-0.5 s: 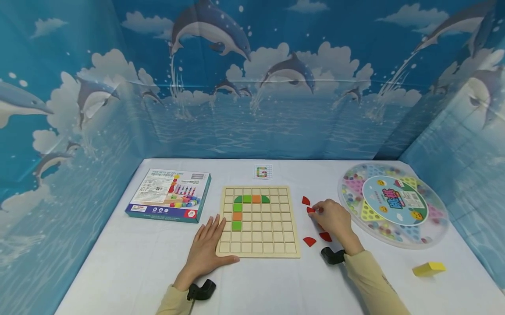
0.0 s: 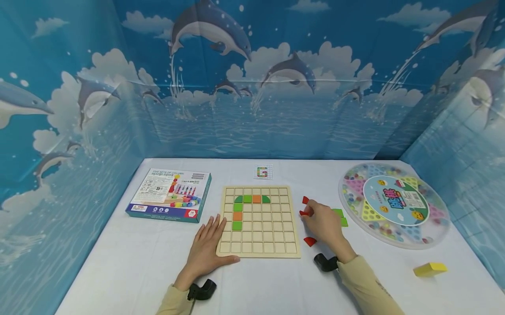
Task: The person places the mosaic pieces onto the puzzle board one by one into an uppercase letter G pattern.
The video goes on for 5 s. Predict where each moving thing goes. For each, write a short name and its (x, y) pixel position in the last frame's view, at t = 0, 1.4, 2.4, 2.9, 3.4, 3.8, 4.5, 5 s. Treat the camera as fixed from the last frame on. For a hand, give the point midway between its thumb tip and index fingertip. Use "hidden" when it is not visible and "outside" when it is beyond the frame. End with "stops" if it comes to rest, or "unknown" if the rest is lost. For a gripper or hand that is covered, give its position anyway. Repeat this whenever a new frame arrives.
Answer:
red quarter-circle tile: (304, 214) (237, 239) (237, 234) stops
light green square tile: (339, 213) (339, 213) (339, 213) (339, 213) (338, 212) (338, 212) (332, 213) (306, 216)
right hand: (311, 216) (244, 236) (244, 237) (251, 236) (320, 215) (344, 214) (337, 216) (314, 218)

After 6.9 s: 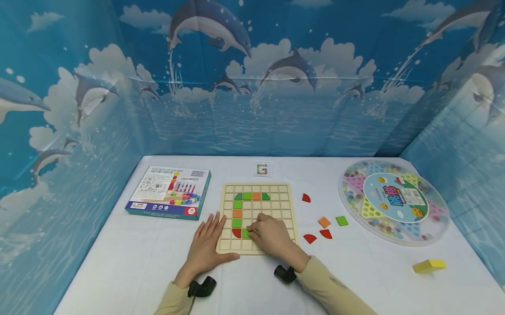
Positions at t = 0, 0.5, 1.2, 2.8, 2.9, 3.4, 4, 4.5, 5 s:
orange square tile: (324, 222) (324, 222) (323, 223) (260, 233) stops
right hand: (255, 232) (293, 219) (335, 221) (266, 235) (265, 234) (265, 233) (268, 233) (297, 230) (315, 240)

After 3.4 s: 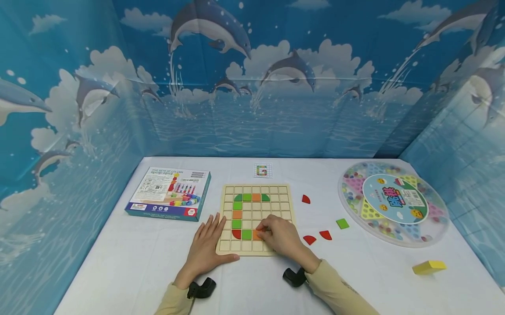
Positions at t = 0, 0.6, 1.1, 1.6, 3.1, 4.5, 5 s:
red quarter-circle tile: (309, 240) (309, 240) (310, 239) (310, 239) (267, 234) stops
right hand: (265, 234) (267, 234) (296, 231) (315, 241) (278, 234) (316, 221) (349, 227)

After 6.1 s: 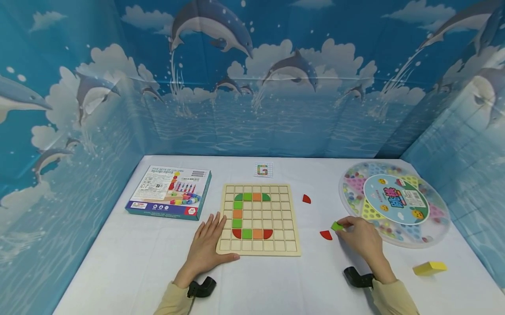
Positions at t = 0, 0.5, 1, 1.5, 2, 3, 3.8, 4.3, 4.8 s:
light green square tile: (337, 227) (333, 225) (285, 220) (266, 223) stops
red quarter-circle tile: (306, 199) (306, 199) (306, 199) (306, 199) (306, 199) (305, 201) (274, 209) (267, 213) (267, 213)
right hand: (346, 229) (341, 225) (294, 222) (275, 222) (277, 223) (313, 202) (281, 212) (274, 213) (275, 214)

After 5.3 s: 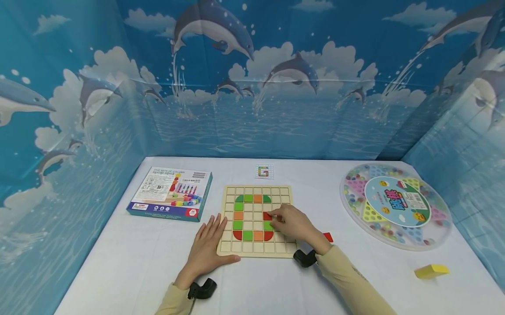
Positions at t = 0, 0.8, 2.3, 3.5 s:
red quarter-circle tile: (329, 236) (326, 236) (319, 230) hidden
right hand: (278, 219) (335, 238) (328, 232) unknown

